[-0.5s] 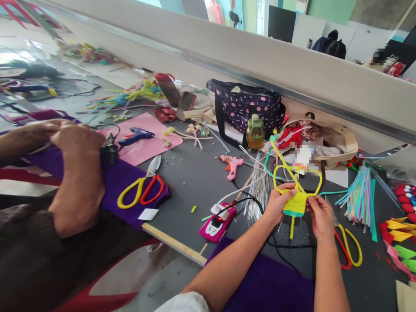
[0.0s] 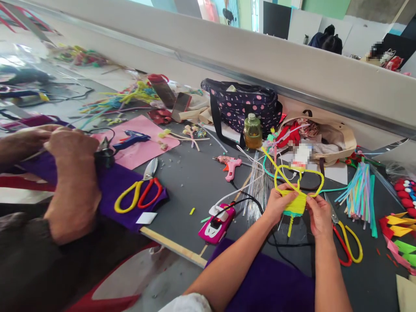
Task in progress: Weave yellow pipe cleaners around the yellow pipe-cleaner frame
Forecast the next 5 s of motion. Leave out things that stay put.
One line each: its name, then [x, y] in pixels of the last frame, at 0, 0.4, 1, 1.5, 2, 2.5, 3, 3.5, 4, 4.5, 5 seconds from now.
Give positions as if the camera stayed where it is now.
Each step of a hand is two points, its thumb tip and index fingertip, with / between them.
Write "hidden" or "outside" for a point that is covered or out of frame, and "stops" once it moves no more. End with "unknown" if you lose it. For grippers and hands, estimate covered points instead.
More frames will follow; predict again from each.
left hand: [300, 195]/[298, 189] [297, 191]/[294, 191] [296, 193]/[294, 193] [297, 195]/[296, 192] [296, 194]/[295, 192] [295, 192]/[294, 190] [298, 195]/[296, 193] [297, 194]/[295, 193] [280, 191]/[291, 183] [290, 189]/[289, 189] [289, 190]/[288, 190]

